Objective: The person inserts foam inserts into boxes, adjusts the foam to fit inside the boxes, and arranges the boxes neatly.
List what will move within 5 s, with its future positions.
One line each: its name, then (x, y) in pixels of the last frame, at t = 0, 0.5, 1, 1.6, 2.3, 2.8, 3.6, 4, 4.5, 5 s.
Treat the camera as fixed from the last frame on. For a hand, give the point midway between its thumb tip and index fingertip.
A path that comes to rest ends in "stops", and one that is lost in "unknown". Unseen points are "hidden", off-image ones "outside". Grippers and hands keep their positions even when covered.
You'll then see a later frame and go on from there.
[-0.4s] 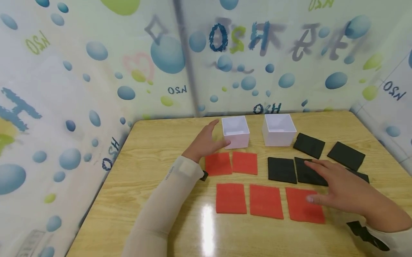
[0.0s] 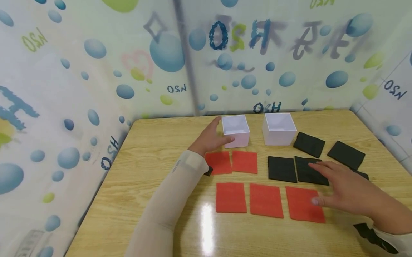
right hand: (306, 183) (311, 189) (313, 205) (313, 209) (312, 209) (312, 206) (311, 208) (312, 202) (311, 200) (304, 206)

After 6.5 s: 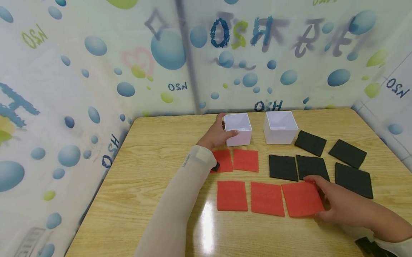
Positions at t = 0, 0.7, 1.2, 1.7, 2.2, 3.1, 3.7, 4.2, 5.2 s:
red foam square: (303, 199) (304, 193) (296, 178) (282, 155) (268, 138) (246, 117) (238, 119) stops
right hand: (305, 197) (308, 187) (301, 173) (287, 151) (272, 133) (250, 113) (242, 113) stops

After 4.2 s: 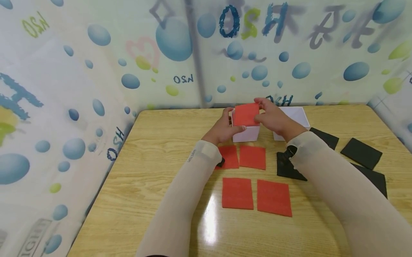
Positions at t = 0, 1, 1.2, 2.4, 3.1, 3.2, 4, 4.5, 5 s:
right hand: (251, 107) (249, 110) (249, 110) (240, 122) (240, 123) (240, 124) (243, 130) stops

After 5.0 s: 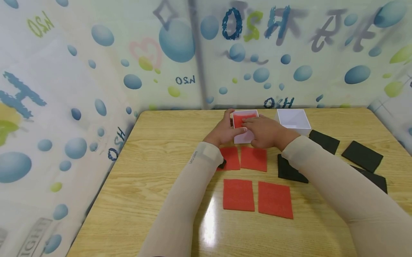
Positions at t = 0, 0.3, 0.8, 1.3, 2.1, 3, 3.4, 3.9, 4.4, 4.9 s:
right hand: (243, 134) (243, 134) (243, 134) (244, 128) (269, 160) (275, 189) (275, 199) (277, 203) (276, 206) (277, 202)

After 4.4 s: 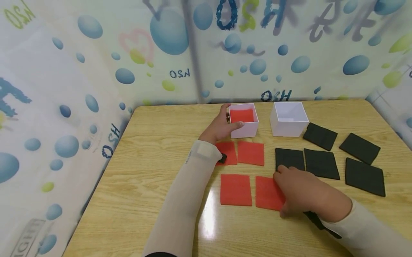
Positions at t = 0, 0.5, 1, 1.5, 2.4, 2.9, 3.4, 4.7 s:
red foam square: (270, 193) (270, 192) (269, 191) (269, 188) (269, 187) (269, 187) (270, 183) (269, 168)
right hand: (274, 200) (274, 196) (274, 192) (272, 189) (270, 186) (270, 186) (269, 180) (269, 164)

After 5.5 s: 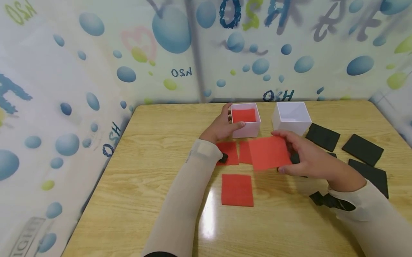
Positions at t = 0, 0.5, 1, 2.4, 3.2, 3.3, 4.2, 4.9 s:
red foam square: (270, 153) (263, 133) (254, 114) (246, 111) (245, 112) stops
right hand: (271, 151) (264, 131) (257, 112) (248, 108) (246, 114) (245, 115) (242, 124) (239, 128)

